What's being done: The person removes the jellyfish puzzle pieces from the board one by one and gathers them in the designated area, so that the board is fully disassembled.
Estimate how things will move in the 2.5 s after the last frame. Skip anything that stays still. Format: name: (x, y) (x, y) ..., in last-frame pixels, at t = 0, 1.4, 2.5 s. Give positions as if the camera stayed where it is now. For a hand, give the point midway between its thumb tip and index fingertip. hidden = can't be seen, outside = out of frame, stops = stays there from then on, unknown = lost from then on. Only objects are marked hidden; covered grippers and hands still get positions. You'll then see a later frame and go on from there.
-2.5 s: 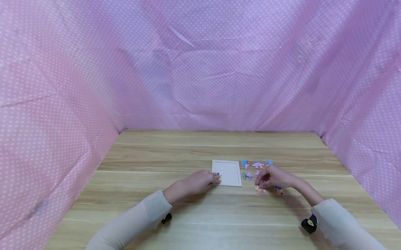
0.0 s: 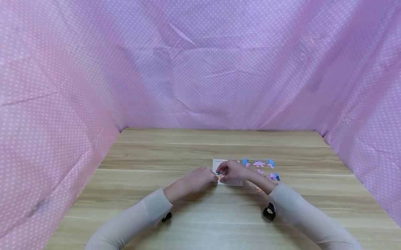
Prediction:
orange and blue corner puzzle piece: (219, 176) (224, 176) (252, 189)
right hand: (218, 179) (222, 175) (249, 187)

